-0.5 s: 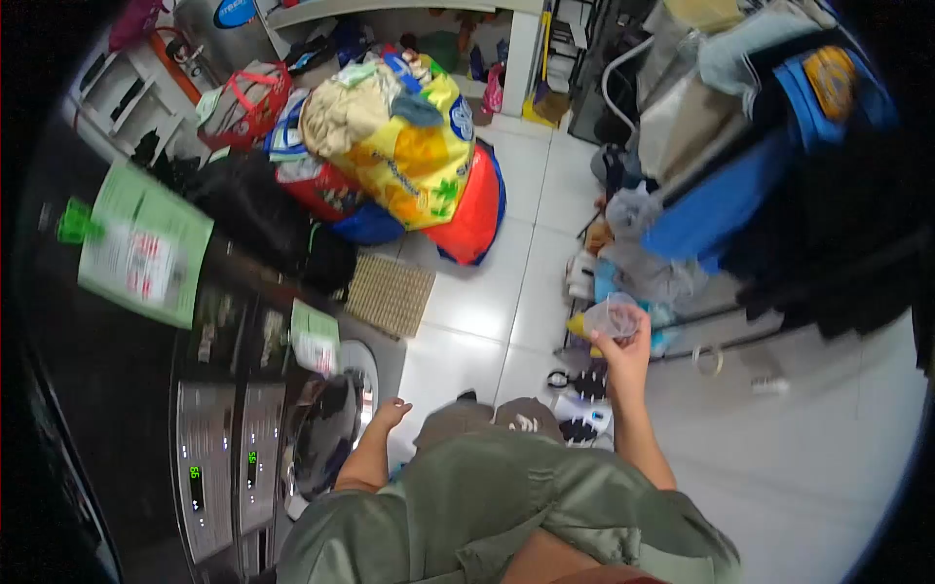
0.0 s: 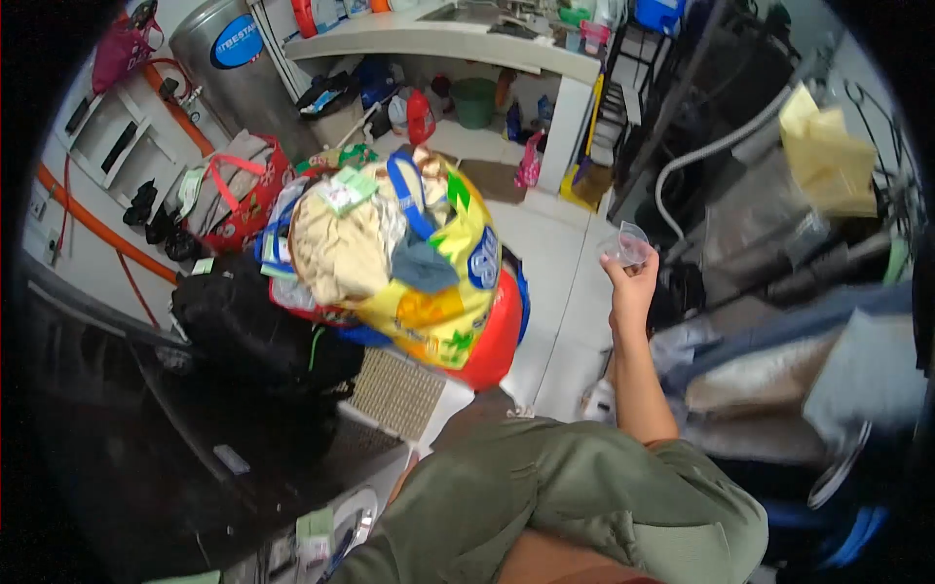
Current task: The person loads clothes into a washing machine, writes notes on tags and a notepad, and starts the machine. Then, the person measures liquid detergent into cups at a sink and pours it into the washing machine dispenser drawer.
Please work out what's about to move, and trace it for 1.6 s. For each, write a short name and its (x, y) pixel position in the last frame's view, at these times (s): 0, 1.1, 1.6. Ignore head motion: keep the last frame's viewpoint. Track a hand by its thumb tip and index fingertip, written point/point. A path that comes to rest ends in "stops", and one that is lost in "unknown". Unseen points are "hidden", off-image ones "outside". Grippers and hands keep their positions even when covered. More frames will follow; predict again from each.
clear plastic measuring cup: (628, 245) (525, 26) hidden
left hand: (432, 452)/(431, 457) (507, 253)/(506, 265) (616, 316)/(614, 318)
right hand: (605, 259)/(630, 243) (521, 32)/(535, 27) (544, 188)/(534, 183)

